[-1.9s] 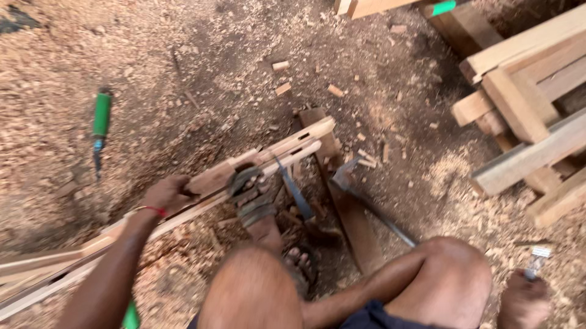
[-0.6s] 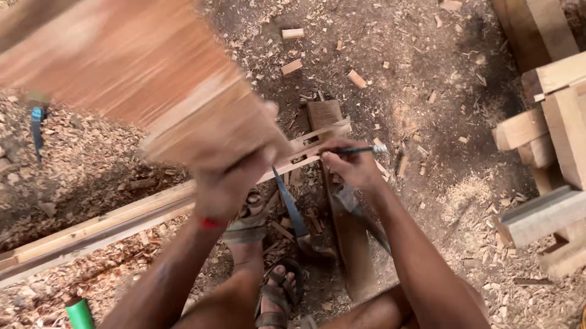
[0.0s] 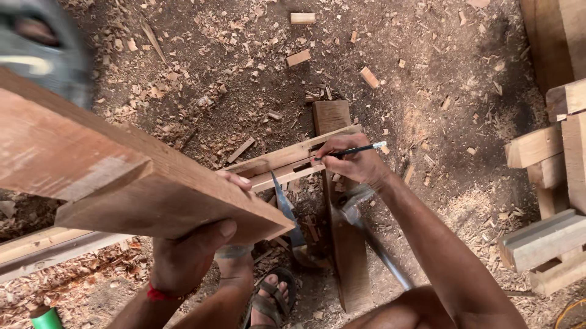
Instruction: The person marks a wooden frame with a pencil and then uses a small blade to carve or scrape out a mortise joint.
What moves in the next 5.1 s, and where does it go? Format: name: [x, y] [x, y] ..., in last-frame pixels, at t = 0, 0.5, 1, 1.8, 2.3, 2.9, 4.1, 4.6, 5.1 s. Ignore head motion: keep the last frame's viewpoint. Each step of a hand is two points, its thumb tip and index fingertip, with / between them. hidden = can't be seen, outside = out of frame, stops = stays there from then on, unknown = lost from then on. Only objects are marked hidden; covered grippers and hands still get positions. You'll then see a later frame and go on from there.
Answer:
short wooden plank with tenon ends: [146, 178] [153, 190] [159, 191] [163, 186] [168, 185] [170, 184] [265, 157] [431, 207] [471, 92]
black pencil: [350, 151] [350, 149] [352, 148] [377, 136] [376, 140] [374, 139] [388, 169] [439, 145] [410, 175]
left hand: [230, 228]/[228, 181] [237, 234]/[231, 190] [238, 234]/[235, 190] [243, 237]/[244, 192] [248, 235]/[248, 195] [248, 234]/[247, 193] [276, 174]/[290, 168] [380, 139]/[380, 185] [419, 171]/[453, 89]
right hand: [328, 161]/[320, 158] [328, 161]/[319, 157] [328, 158]/[319, 156] [346, 138]/[343, 140] [348, 143]/[393, 132] [346, 146]/[347, 137] [362, 164]/[357, 150] [404, 149]/[414, 118] [396, 167]/[392, 146]

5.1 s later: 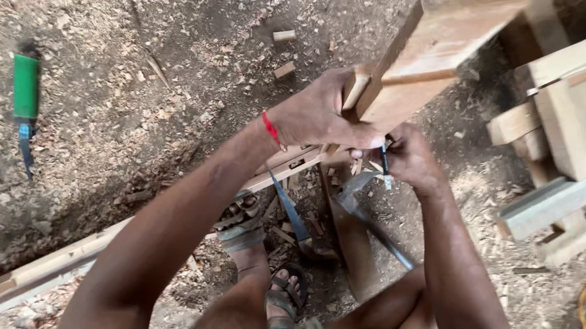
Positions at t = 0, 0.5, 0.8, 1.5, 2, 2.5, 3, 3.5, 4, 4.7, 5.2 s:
short wooden plank with tenon ends: [407, 78] [396, 113] [395, 119] [393, 111] [384, 109] [380, 106] [379, 107] [377, 109] [380, 109] [396, 145] [415, 91]
black pencil: [385, 160] [380, 158] [396, 151] [370, 161] [369, 159] [367, 155] [367, 154] [367, 154] [367, 153] [444, 146] [385, 118]
left hand: [377, 146]/[398, 79] [369, 155]/[388, 91] [363, 156]/[392, 92] [355, 151]/[392, 87] [354, 150]/[385, 87] [346, 147]/[383, 86] [344, 146]/[379, 87] [345, 149]/[380, 88] [346, 149]/[383, 88] [374, 158]/[441, 168] [349, 156]/[341, 48]
right hand: [373, 154]/[366, 136] [363, 139]/[368, 119] [368, 143]/[366, 134] [340, 154]/[340, 145] [336, 157]/[339, 150] [337, 151]/[337, 147] [335, 153]/[336, 146] [336, 154]/[337, 143] [335, 152]/[336, 143] [396, 129]/[383, 118] [372, 137]/[362, 112]

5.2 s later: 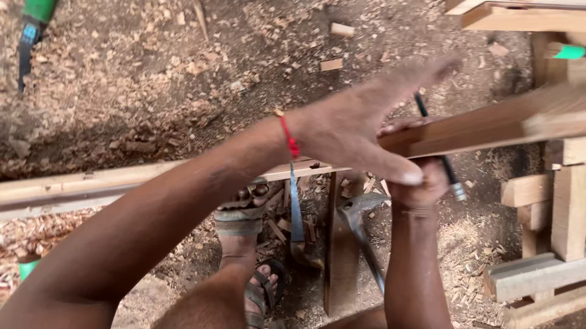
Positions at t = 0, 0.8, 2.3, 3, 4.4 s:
short wooden plank with tenon ends: [481, 130] [445, 170] [352, 203] [355, 209] [341, 191]
black pencil: [438, 146] hidden [366, 155] [369, 157] [379, 163]
left hand: [410, 176]/[449, 63] [394, 208]/[427, 153] [410, 271]/[434, 241] [407, 275]/[435, 262] [403, 247]/[426, 224]
right hand: [419, 161]/[413, 132] [357, 164]/[359, 152] [350, 164]/[348, 166] [347, 167]/[349, 170] [365, 167]/[364, 170]

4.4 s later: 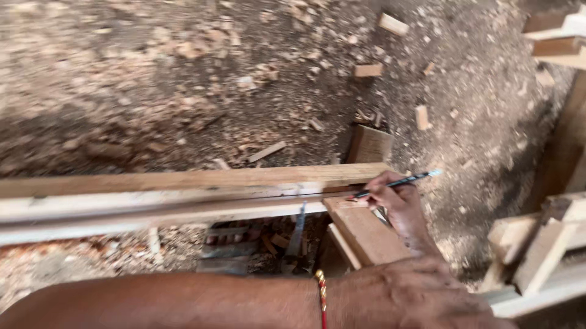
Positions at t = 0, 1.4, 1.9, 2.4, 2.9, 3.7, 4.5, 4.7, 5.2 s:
short wooden plank with tenon ends: [374, 242] [292, 297] [309, 253] [334, 267] [310, 241] [331, 272] [332, 292] [325, 288] [323, 275]
small narrow-bladed hand saw: [296, 238] [296, 238] [321, 250] [385, 263] [373, 319] [360, 238] [335, 212] [341, 191] [339, 209]
left hand: outside/[493, 324] [254, 275]/[238, 236] [310, 191]/[303, 181] [352, 206]/[349, 194] [322, 171]/[313, 164] [365, 186]/[362, 182] [359, 208]/[353, 211] [357, 204]/[350, 210] [351, 192]/[345, 195]
right hand: [378, 186]/[375, 188] [341, 311]/[357, 300] [314, 311]/[328, 297] outside/[366, 321] outside outside [359, 311]/[331, 305] [356, 317]/[332, 317] [359, 325]/[334, 319]

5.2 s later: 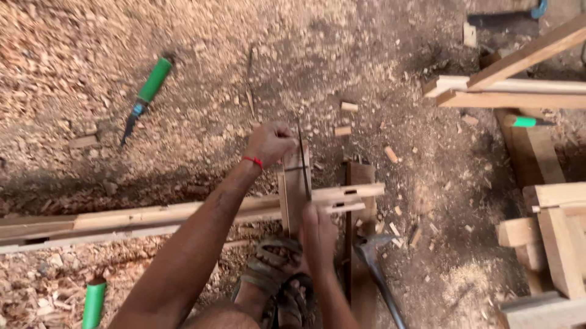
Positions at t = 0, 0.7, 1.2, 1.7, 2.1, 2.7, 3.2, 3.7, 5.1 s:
small narrow-bladed hand saw: [306, 178] [304, 166] [302, 153] [313, 198] [313, 199] [302, 157] [303, 156] [315, 204] [306, 165]
right hand: [314, 211]/[308, 227] [311, 206]/[306, 217] [309, 203]/[312, 211] [317, 216]/[311, 232] [319, 217]/[315, 234] [311, 199]/[306, 211] [313, 198]/[310, 214] [319, 216]/[316, 232] [313, 200]/[312, 216]

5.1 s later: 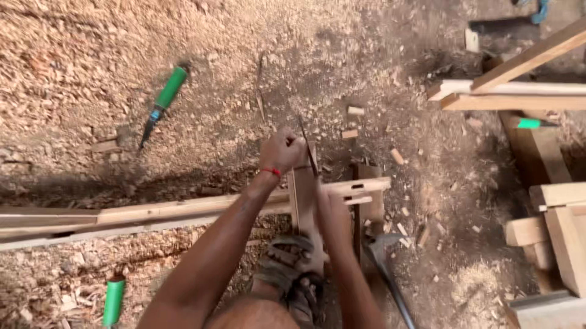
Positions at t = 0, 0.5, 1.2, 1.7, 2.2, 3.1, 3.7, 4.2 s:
small narrow-bladed hand saw: [312, 163] [309, 154] [311, 164] [329, 204] [325, 186] [319, 158] [325, 186] [311, 156]
right hand: [319, 196]/[318, 212] [320, 195]/[320, 208] [319, 194]/[322, 207] [336, 234]/[341, 219] [327, 201]/[339, 198] [322, 191]/[336, 185] [331, 200]/[343, 193] [323, 194]/[333, 191]

